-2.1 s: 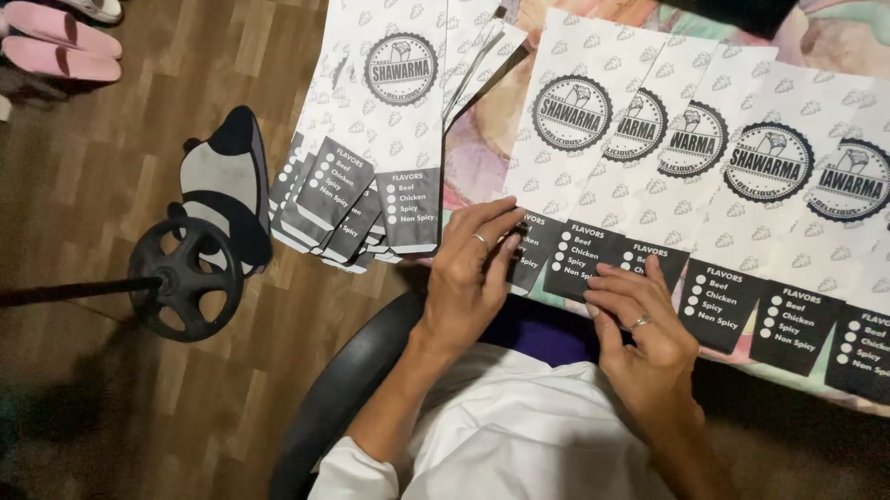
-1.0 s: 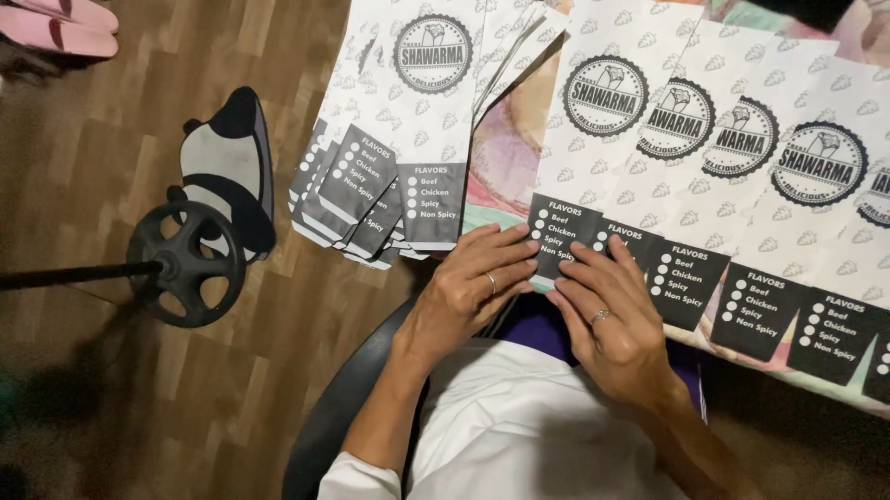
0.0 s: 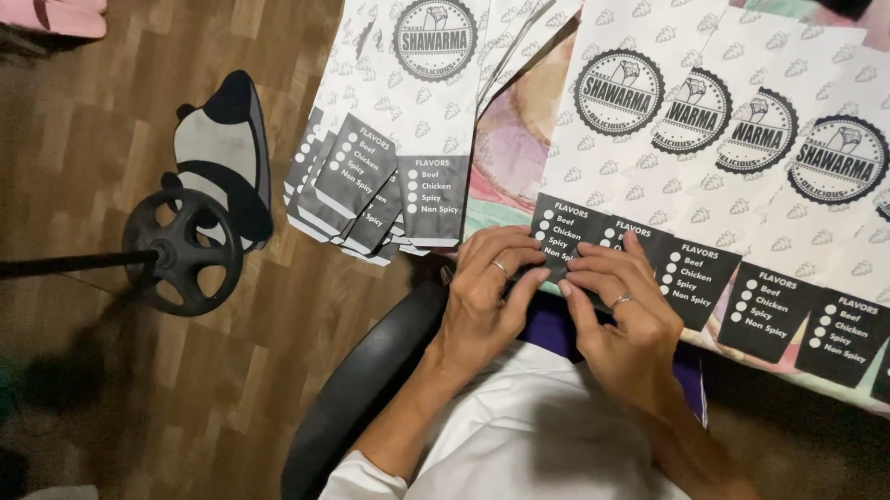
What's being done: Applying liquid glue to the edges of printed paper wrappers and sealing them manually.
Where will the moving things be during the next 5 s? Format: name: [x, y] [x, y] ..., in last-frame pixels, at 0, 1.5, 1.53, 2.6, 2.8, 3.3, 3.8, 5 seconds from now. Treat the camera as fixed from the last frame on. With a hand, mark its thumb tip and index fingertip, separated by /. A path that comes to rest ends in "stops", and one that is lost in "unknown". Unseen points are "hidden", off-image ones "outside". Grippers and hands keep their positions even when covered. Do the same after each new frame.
printed shawarma paper wrapper: [434, 93] [568, 117] [569, 116] [545, 118] [540, 115] [539, 123] [538, 122] [504, 127]
left hand: [548, 266]/[543, 259] [545, 269]/[536, 213] [541, 266]/[537, 213] [487, 257]/[501, 232] [493, 271]/[501, 237] [480, 267]/[487, 252] [483, 247]/[481, 244] [533, 257]/[558, 262]
right hand: [561, 276]/[568, 279] [571, 286]/[567, 290] [571, 286]/[568, 290] [563, 296]/[556, 289] [507, 281]/[515, 269] [491, 271]/[501, 266] [501, 255]/[511, 259] outside

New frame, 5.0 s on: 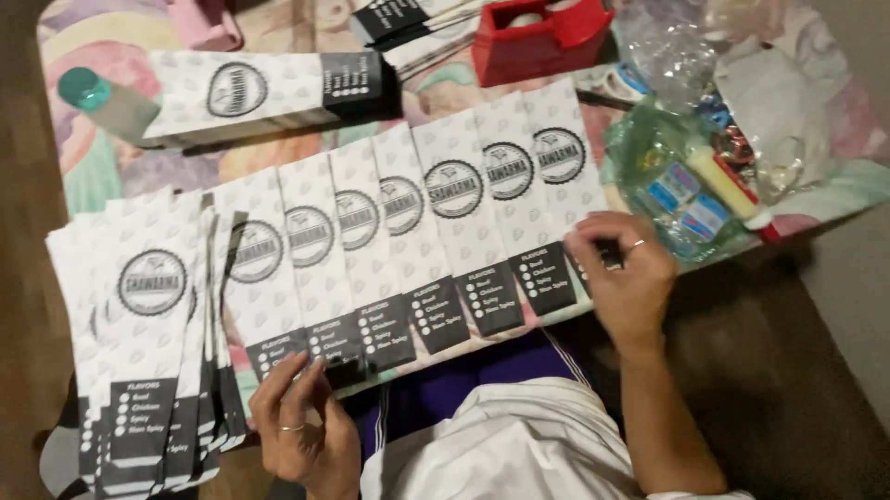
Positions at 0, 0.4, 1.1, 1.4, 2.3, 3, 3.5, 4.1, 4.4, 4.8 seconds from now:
white glue bottle with red tip: [726, 185] [742, 191] [740, 257] [703, 279] [697, 280] [695, 280] [686, 280] [744, 276] [692, 277] [627, 286]
left hand: [310, 367]/[317, 363] [543, 286]/[551, 269] [617, 281]/[614, 262] [616, 287]/[611, 260] [621, 292]/[613, 261] [605, 280]/[610, 258] [586, 288]/[610, 258] [561, 271]/[578, 259] [568, 294]/[564, 274] [565, 311]/[563, 273]
right hand: [574, 231]/[583, 237] [730, 208]/[754, 182] [726, 289]/[774, 267] [690, 301]/[726, 289] [681, 298]/[694, 283] [683, 300]/[726, 287] [673, 297]/[716, 282] [802, 299]/[773, 255] [711, 307]/[735, 286] [617, 310]/[616, 277]

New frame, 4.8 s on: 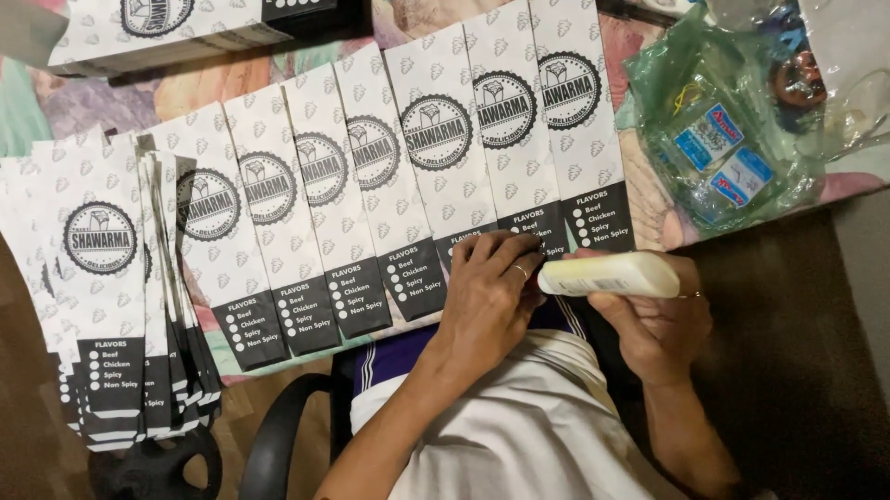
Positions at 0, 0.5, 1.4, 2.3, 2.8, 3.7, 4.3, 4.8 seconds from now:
white glue bottle with red tip: [609, 275] [611, 277] [654, 267] [673, 263] [566, 280] [557, 287] [575, 282] [580, 285]
left hand: [544, 293]/[543, 253] [545, 292]/[541, 260] [507, 284]/[538, 254] [471, 275]/[484, 261] [480, 313]/[475, 274] [462, 289]/[473, 277] [449, 304]/[472, 273] [449, 299]/[474, 273]
right hand: [600, 294]/[604, 257] [604, 296]/[647, 268] [641, 278]/[691, 259] [667, 277]/[697, 315] [556, 301]/[595, 268] [547, 314]/[593, 276] [567, 302]/[613, 272] [562, 311]/[588, 269]

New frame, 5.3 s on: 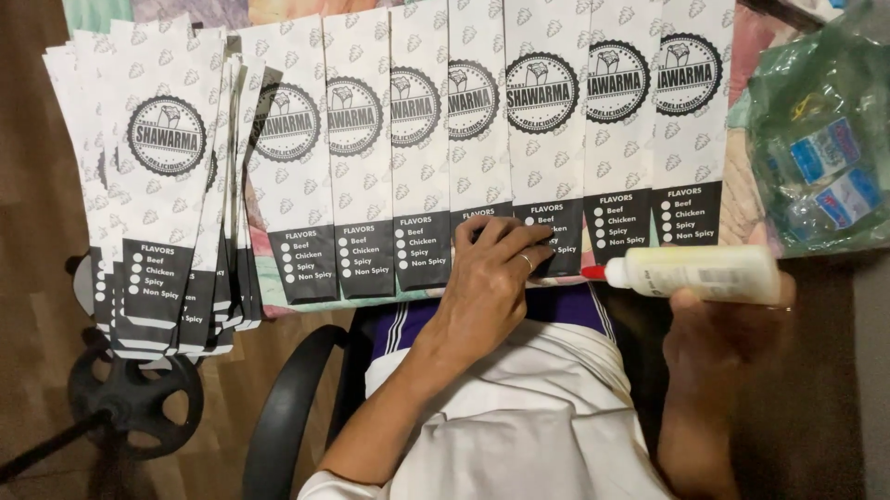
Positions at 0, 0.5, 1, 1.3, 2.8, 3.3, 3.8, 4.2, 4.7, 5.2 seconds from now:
white glue bottle with red tip: [690, 274] [607, 260] [556, 267] [615, 264] [608, 261] [493, 264] [521, 261] [512, 255] [486, 270] [499, 260]
left hand: [508, 274]/[548, 247] [480, 278]/[475, 258] [482, 292]/[475, 259] [485, 270]/[475, 256] [411, 267]/[418, 254] [414, 297]/[406, 260] [414, 297]/[403, 261] [414, 291]/[403, 261] [405, 274]/[404, 262] [380, 279]/[401, 260]
right hand: [685, 283]/[742, 259] [594, 285]/[636, 250] [536, 289]/[583, 253] [601, 287]/[645, 286] [605, 282]/[633, 251] [481, 284]/[516, 247] [508, 282]/[548, 242] [504, 273]/[540, 236] [474, 288]/[512, 249] [488, 281]/[526, 241]

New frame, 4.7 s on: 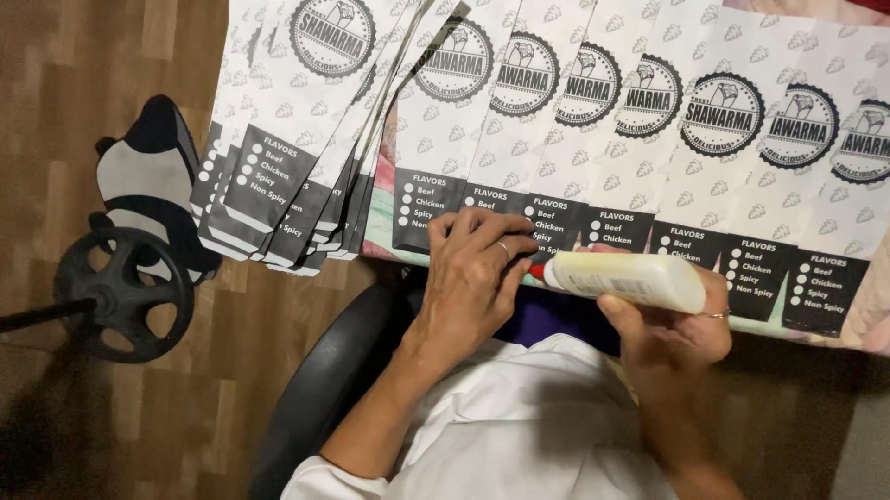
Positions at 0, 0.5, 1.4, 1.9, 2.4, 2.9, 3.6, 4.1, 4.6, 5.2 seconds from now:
white glue bottle with red tip: [624, 279] [630, 273] [587, 257] [566, 252] [540, 247] [572, 260] [534, 245] [601, 248] [536, 231] [458, 225]
left hand: [528, 258]/[534, 246] [498, 255]/[533, 243] [471, 259]/[467, 230] [457, 275]/[466, 230] [461, 274]/[465, 234] [461, 255]/[463, 232] [438, 259]/[464, 237] [398, 228]/[405, 218] [400, 227]/[397, 227] [396, 271]/[401, 226]
right hand: [606, 294]/[660, 266] [613, 290]/[667, 263] [575, 279]/[627, 245] [550, 273]/[598, 239] [515, 271]/[567, 232] [555, 279]/[614, 246] [508, 263]/[561, 231] [588, 271]/[647, 244] [526, 255]/[581, 224] [433, 248]/[474, 209]

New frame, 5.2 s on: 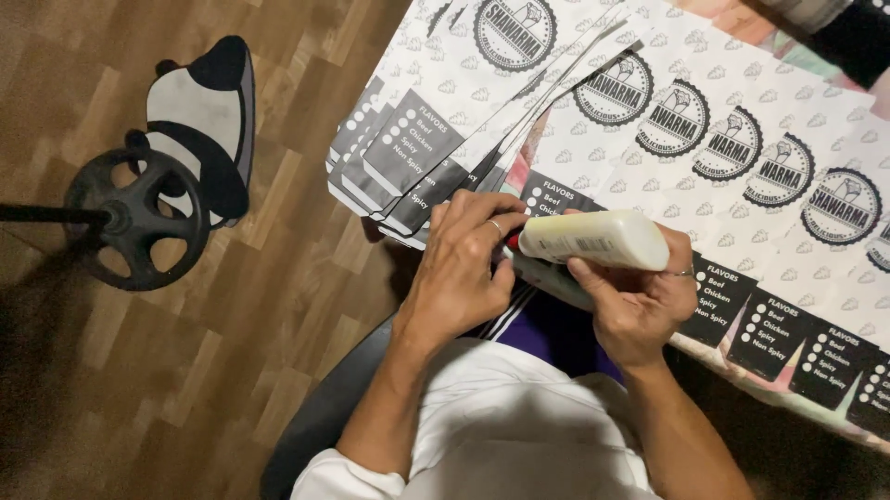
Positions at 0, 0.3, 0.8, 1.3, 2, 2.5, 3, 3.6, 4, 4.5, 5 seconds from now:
white glue bottle with red tip: [592, 239] [647, 261] [632, 253] [621, 253] [612, 249] [592, 232] outside outside outside stops
left hand: [504, 267]/[527, 225] [494, 259]/[523, 222] [507, 252]/[520, 225] [504, 246]/[522, 225] [489, 242]/[524, 225] [492, 245]/[527, 224] [615, 332]/[628, 335] [884, 463]/[862, 452] [880, 432]/outside [867, 424]/[884, 421] [872, 427]/[877, 418]
right hand: [557, 255]/[617, 228] [630, 280]/[689, 262] [618, 271]/[675, 248] [607, 272]/[666, 252] [596, 265]/[655, 244] [580, 259]/[631, 229] outside outside [873, 435]/outside [889, 441]/outside outside

